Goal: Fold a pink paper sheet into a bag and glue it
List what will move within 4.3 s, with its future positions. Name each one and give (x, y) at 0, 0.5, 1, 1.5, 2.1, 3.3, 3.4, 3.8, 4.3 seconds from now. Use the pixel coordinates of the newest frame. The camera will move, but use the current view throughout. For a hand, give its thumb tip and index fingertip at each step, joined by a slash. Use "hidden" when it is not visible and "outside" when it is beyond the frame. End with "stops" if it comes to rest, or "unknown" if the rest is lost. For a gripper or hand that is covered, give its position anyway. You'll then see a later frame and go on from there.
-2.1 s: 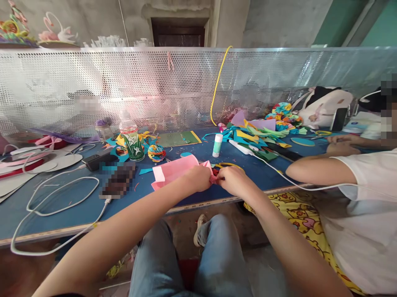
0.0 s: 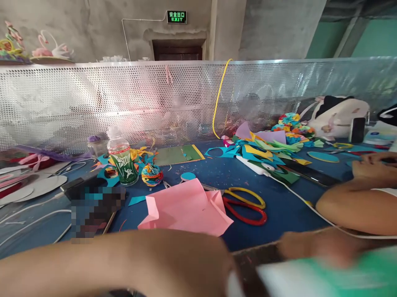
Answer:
pink paper sheet: (185, 210) (185, 210) (185, 210) (185, 219) (185, 222) (177, 242) (175, 243) (168, 261) (171, 270)
white and green glue stick: hidden (286, 225) (298, 194) (210, 177) (218, 183) (211, 186) (210, 187) (198, 199) (201, 198)
small white glue cap: (234, 285) (180, 161) (176, 166) (172, 170) stops
left hand: outside (183, 165)/(179, 161) (197, 170)/(200, 166) (198, 203)/(206, 202) (203, 212)/(210, 207) (203, 283)/(205, 230) (202, 285)/(203, 231) (181, 259)/(184, 253) (172, 268)/(176, 274)

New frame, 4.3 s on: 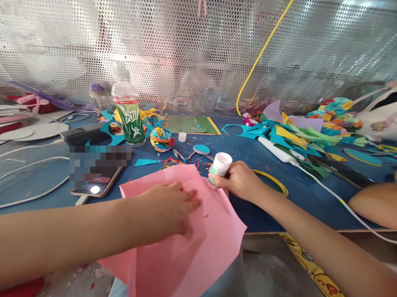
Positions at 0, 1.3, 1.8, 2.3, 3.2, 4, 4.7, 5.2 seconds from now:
pink paper sheet: (180, 238) (177, 227) (175, 224) (173, 224) (167, 218) (170, 212) (178, 212) (170, 207)
white and green glue stick: (219, 169) (251, 170) (244, 191) (245, 191) (254, 188) (255, 188) (252, 185) (247, 189)
left hand: (176, 230)/(180, 235) (185, 206)/(187, 209) (211, 167)/(209, 167) (202, 161)/(205, 158) (217, 182)/(223, 178) (222, 177)/(224, 180) (243, 180)/(230, 178) (210, 179)/(222, 173)
right hand: (209, 175)/(217, 181) (240, 173)/(235, 156) (241, 199)/(230, 176) (241, 198)/(232, 176) (244, 191)/(240, 175) (253, 190)/(248, 173) (249, 190)/(243, 170) (242, 192)/(235, 174)

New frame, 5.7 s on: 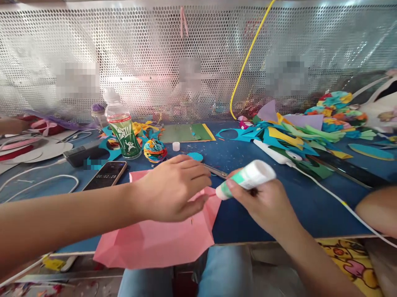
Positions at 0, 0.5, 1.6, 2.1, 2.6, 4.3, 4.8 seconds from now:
pink paper sheet: (161, 226) (161, 225) (161, 222) (158, 217) hidden (154, 218) (155, 219)
white and green glue stick: (244, 180) (214, 178) (200, 180) (203, 182) (215, 182) (215, 197) (239, 176)
left hand: (207, 193)/(211, 186) (191, 205)/(198, 203) (188, 217)/(192, 204) (181, 210)/(194, 204) unknown
right hand: (228, 180)/(230, 186) (206, 182)/(218, 191) (198, 185)/(210, 189) (198, 186)/(209, 191) (210, 188)/(222, 195) (210, 204)/(226, 212) (224, 179)/(225, 175)

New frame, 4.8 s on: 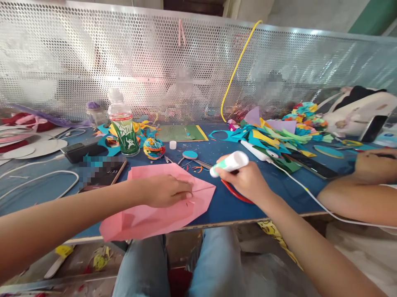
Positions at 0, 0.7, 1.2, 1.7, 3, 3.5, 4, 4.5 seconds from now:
pink paper sheet: (158, 205) (159, 206) (162, 206) (162, 203) (157, 208) (157, 209) (157, 207) (162, 197)
white and green glue stick: (229, 164) (231, 149) stops
left hand: (189, 196)/(193, 199) (178, 179)/(183, 174) (185, 176)/(181, 174) (195, 185)/(189, 192) (188, 185)/(193, 186) (189, 177)/(193, 184) (187, 184)/(185, 198) unknown
right hand: (217, 170)/(217, 167) (228, 159)/(222, 148) (230, 160)/(224, 155) (216, 189)/(209, 183) (196, 200)/(189, 182) (195, 202)/(186, 184) (206, 202)/(198, 185) (209, 206)/(199, 188)

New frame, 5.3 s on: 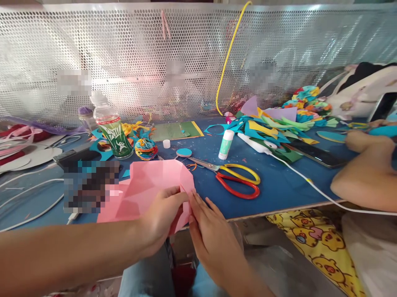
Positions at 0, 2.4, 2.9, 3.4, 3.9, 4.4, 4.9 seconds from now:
pink paper sheet: (149, 196) (145, 187) (140, 201) (138, 208) (145, 201) (146, 197) (146, 194)
left hand: (192, 199)/(191, 200) (181, 156)/(190, 165) (191, 172)/(219, 206) (185, 219)/(183, 203) (180, 233)/(176, 236) (176, 236)/(174, 233) (179, 229)/(174, 229)
right hand: (193, 220)/(185, 196) (214, 154)/(197, 144) (203, 190)/(183, 175) (206, 206)/(198, 186) (190, 245)/(182, 221) (191, 237)/(185, 227) (190, 236)/(185, 230)

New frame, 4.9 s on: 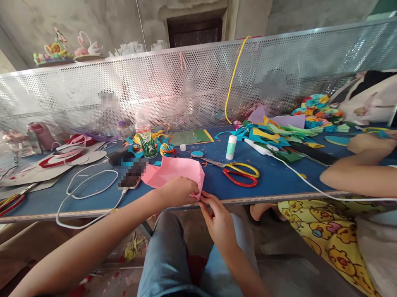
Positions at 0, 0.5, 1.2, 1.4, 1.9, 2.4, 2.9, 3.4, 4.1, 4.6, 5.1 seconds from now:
pink paper sheet: (175, 173) (176, 174) (174, 178) (172, 179) (170, 175) (184, 176) (185, 175) (184, 176) (184, 174) (190, 172) (193, 181)
left hand: (196, 198)/(192, 199) (198, 197)/(195, 198) (169, 202)/(176, 191) (141, 211)/(149, 196) (147, 192)/(145, 180) (163, 193)/(165, 183) (161, 190)/(164, 190) (161, 192)/(162, 189) (160, 188)/(161, 181) (162, 183)/(163, 175) (165, 189)/(168, 185)
right hand: (203, 204)/(200, 201) (203, 204)/(200, 201) (201, 212)/(202, 195) (200, 213)/(209, 193) (172, 193)/(169, 196) (195, 191)/(194, 195) (195, 188)/(195, 195) (188, 195)/(191, 197) (179, 188)/(184, 187) (171, 181)/(167, 179) (172, 168)/(166, 170)

